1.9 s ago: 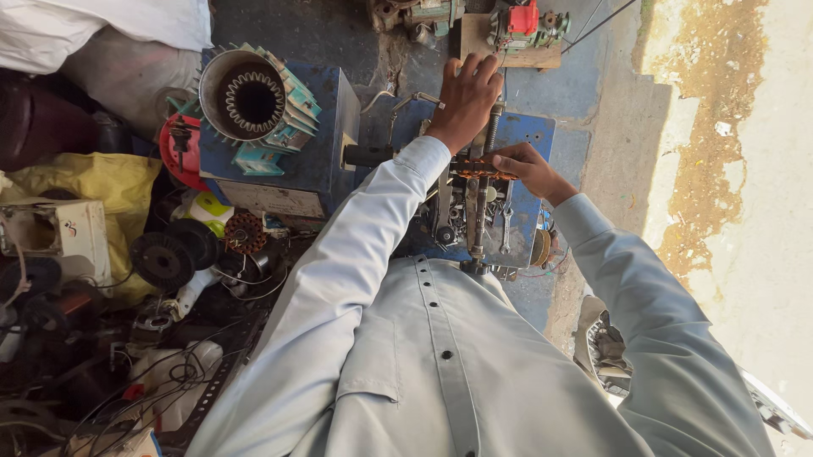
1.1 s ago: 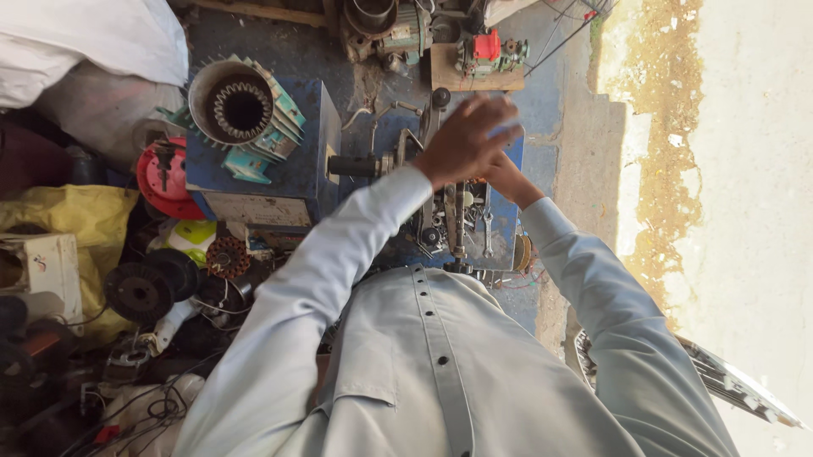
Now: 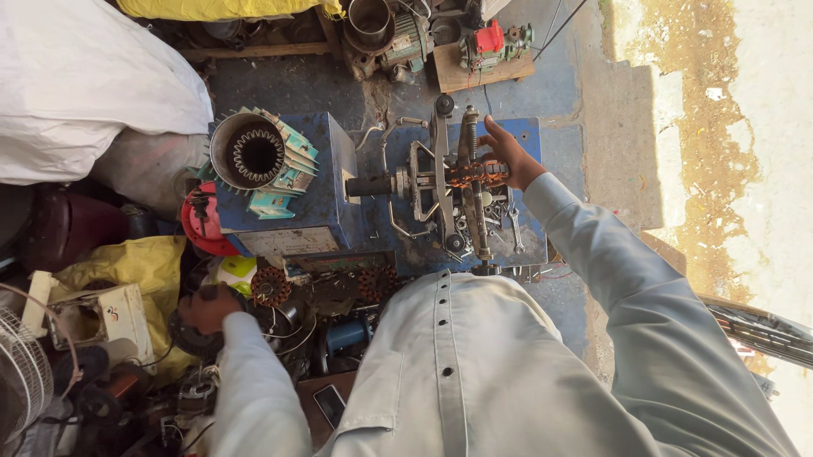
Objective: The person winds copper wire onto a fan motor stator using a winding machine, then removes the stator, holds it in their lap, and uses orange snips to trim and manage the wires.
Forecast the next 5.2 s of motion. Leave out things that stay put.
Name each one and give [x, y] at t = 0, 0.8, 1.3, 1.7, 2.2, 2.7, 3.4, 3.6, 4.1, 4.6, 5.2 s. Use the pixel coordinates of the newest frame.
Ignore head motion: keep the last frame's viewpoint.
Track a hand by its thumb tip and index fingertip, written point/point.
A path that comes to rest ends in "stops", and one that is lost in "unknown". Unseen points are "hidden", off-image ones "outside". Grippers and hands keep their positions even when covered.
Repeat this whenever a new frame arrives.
left hand: [212, 280]/[190, 297] [366, 275]/[376, 275] [382, 249]/[388, 245] [382, 246]/[385, 244] [386, 253]/[389, 256] [256, 263]/[275, 267] [209, 202]/[217, 194] [209, 204]/[217, 195] [214, 211]/[216, 202] [221, 215]/[221, 207] [217, 219]/[219, 210]
right hand: [489, 117]/[472, 147] [487, 116]/[472, 144] [488, 116]/[473, 144] [487, 118]/[474, 146] [487, 113]/[474, 143] [487, 112]/[469, 133] [467, 139]/[462, 135] [467, 139]/[464, 136] [467, 143]/[468, 135] [464, 142]/[463, 131] [467, 150]/[469, 140]

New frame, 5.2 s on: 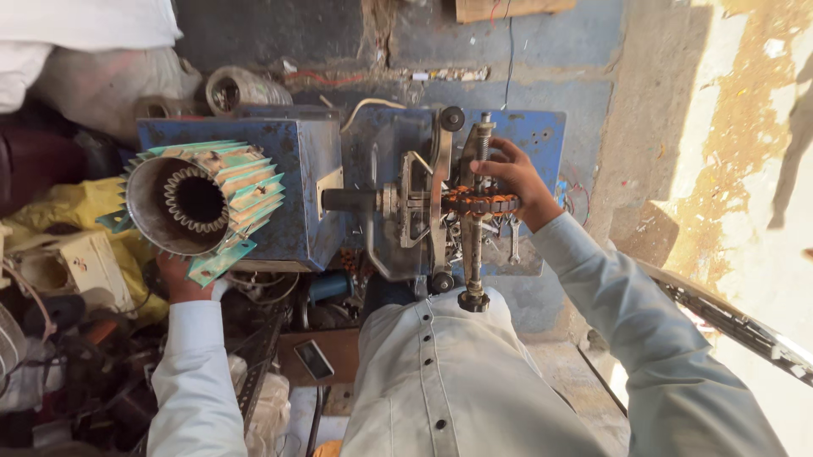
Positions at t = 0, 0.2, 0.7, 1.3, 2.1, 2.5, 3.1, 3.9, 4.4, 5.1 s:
copper-wound fan stator on shaft: [480, 202] [476, 200] [475, 193] [472, 189] stops
left hand: [172, 225]/[174, 208] [175, 220]/[172, 205] [173, 219]/[155, 201] [168, 220]/[163, 200] [166, 219]/[152, 201] [164, 220]/[161, 204] [161, 218]/[170, 208] stops

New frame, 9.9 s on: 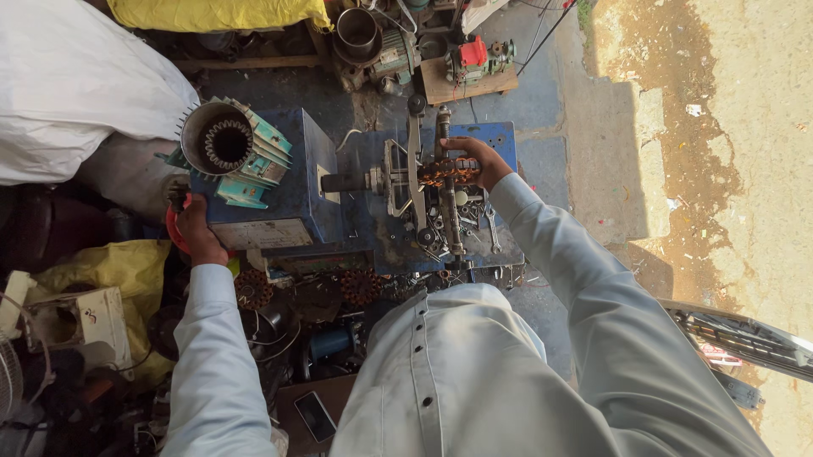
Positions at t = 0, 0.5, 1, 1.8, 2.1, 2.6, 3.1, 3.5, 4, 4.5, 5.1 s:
copper-wound fan stator on shaft: [448, 171] [452, 176] [453, 177] [452, 175] [452, 174] [455, 179] [467, 179] [477, 187] [471, 175] stops
left hand: [198, 198]/[198, 191] [199, 198]/[206, 195] [203, 207]/[209, 202] [202, 202]/[211, 201] [206, 203]/[209, 200] [211, 203]/[214, 199] [228, 198]/[226, 194] [227, 203]/[225, 204] [431, 203]/[420, 186] [470, 199]/[463, 202] [464, 216]/[459, 225]
right hand: [448, 142]/[444, 142] [448, 145]/[446, 145] [455, 150]/[449, 144] [450, 144]/[446, 145] [452, 143]/[447, 144] [457, 149]/[450, 147] [450, 181]/[469, 167] [483, 190]/[480, 179] [458, 183]/[479, 158] [478, 186]/[496, 157] [481, 186]/[489, 162]

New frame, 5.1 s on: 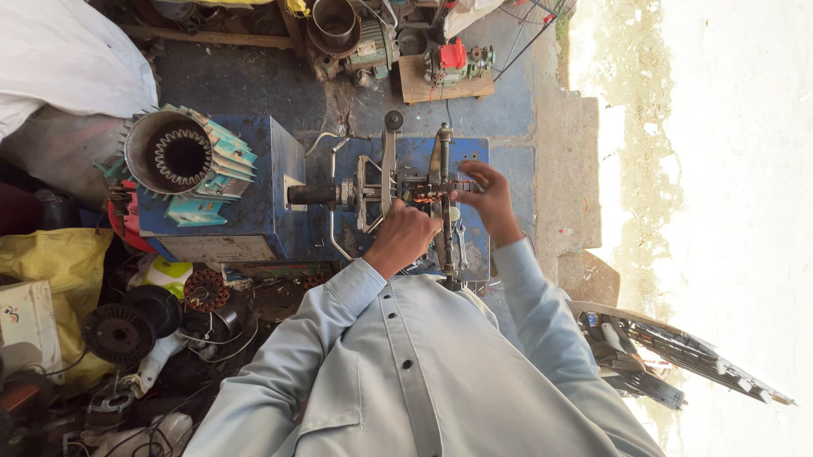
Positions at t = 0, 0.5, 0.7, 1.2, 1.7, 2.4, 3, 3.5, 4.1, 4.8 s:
left hand: [435, 226]/[430, 234] [434, 174]/[427, 170] [440, 166]/[428, 159] [433, 152]/[431, 148] [430, 125]/[430, 131] [425, 125]/[429, 126] [426, 125]/[429, 124] [428, 127]/[432, 125] [438, 126]/[435, 126] [99, 206]/[119, 184]
right hand: [453, 196]/[461, 172] [435, 215]/[439, 197] [405, 234]/[413, 208] [488, 175]/[474, 172] [461, 194]/[464, 185] [449, 179]/[444, 179] [448, 182]/[435, 182] [439, 188]/[433, 187] [431, 180]/[429, 180] [450, 137]/[435, 155]

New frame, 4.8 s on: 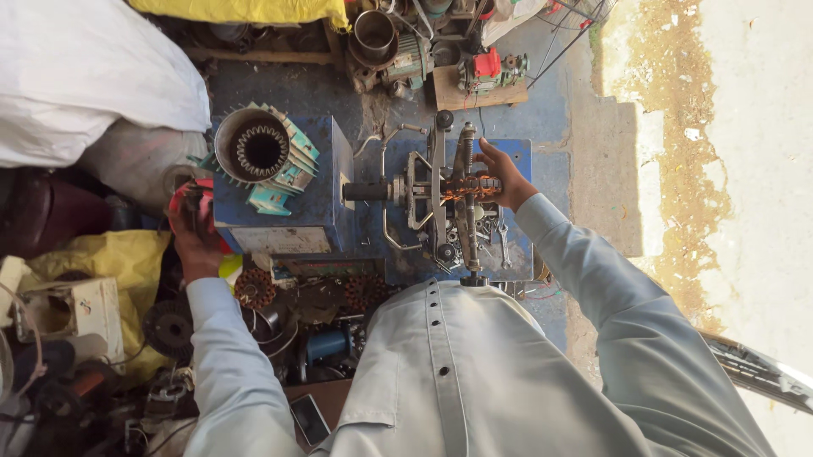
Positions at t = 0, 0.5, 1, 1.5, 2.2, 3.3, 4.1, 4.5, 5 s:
left hand: [164, 207]/[181, 187] [196, 265]/[178, 271] [371, 255]/[384, 258] [315, 264]/[320, 266] [212, 196]/[211, 188] stops
right hand: [484, 139]/[469, 158] [484, 144]/[475, 159] [479, 144]/[471, 157] [479, 144]/[471, 156] [471, 145]/[467, 157] [465, 153]/[459, 155] stops

